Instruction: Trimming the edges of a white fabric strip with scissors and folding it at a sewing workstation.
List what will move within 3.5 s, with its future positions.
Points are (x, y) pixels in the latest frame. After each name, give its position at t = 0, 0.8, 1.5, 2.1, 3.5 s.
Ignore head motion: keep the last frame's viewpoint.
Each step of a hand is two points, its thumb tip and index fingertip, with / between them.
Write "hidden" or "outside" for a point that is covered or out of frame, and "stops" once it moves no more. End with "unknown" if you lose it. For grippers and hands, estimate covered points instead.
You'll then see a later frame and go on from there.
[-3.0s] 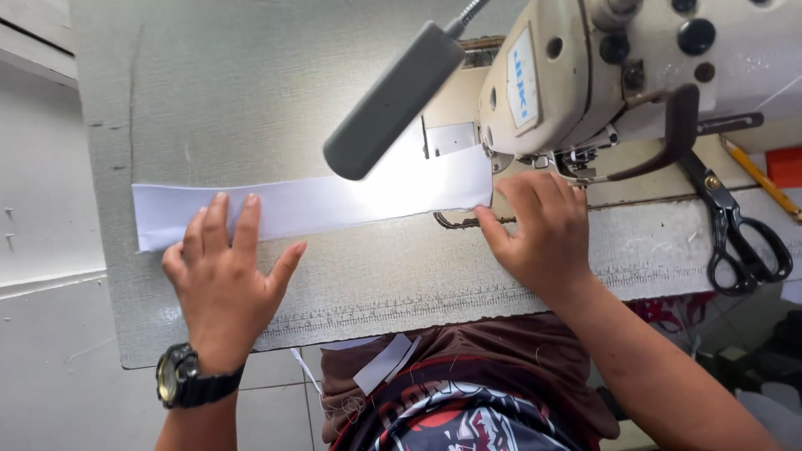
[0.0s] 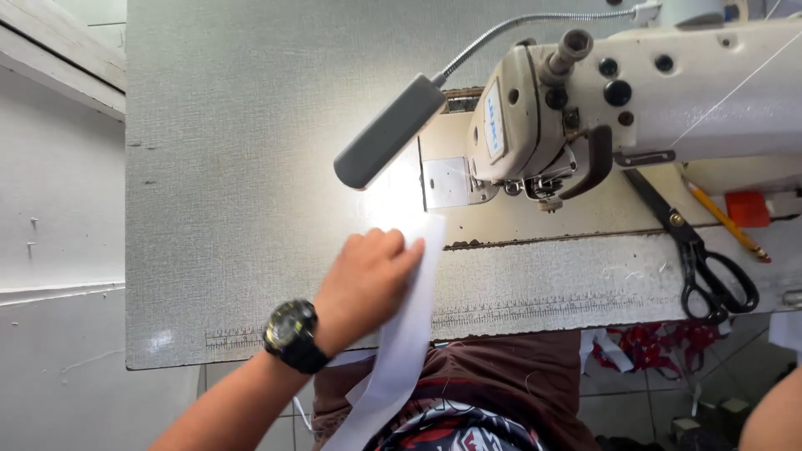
white fabric strip: (403, 338) (462, 323) (476, 302) (480, 293) (482, 316)
left hand: (402, 270)/(423, 246) (469, 256)/(472, 225) (478, 239)/(481, 201) (482, 238)/(481, 196) (496, 314)/(507, 308)
right hand: (742, 264)/(737, 248) (506, 227)/(529, 204) (513, 197)/(529, 187) (512, 191)/(521, 175) (502, 187)/(504, 188)

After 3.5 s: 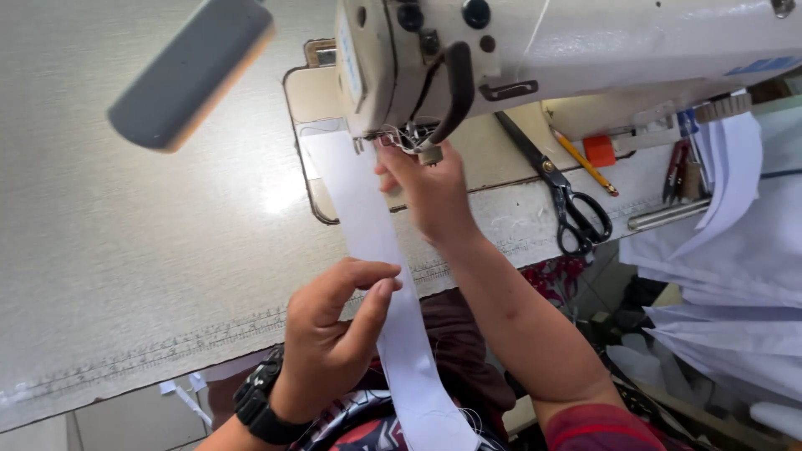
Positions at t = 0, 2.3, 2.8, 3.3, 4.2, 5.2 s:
white sewing thread: hidden (472, 276) (496, 282) (552, 298) (319, 114) (319, 116)
left hand: (384, 285)/(397, 276) (159, 303)/(171, 309) unknown
right hand: (381, 145)/(385, 147) (566, 229)/(561, 221) unknown

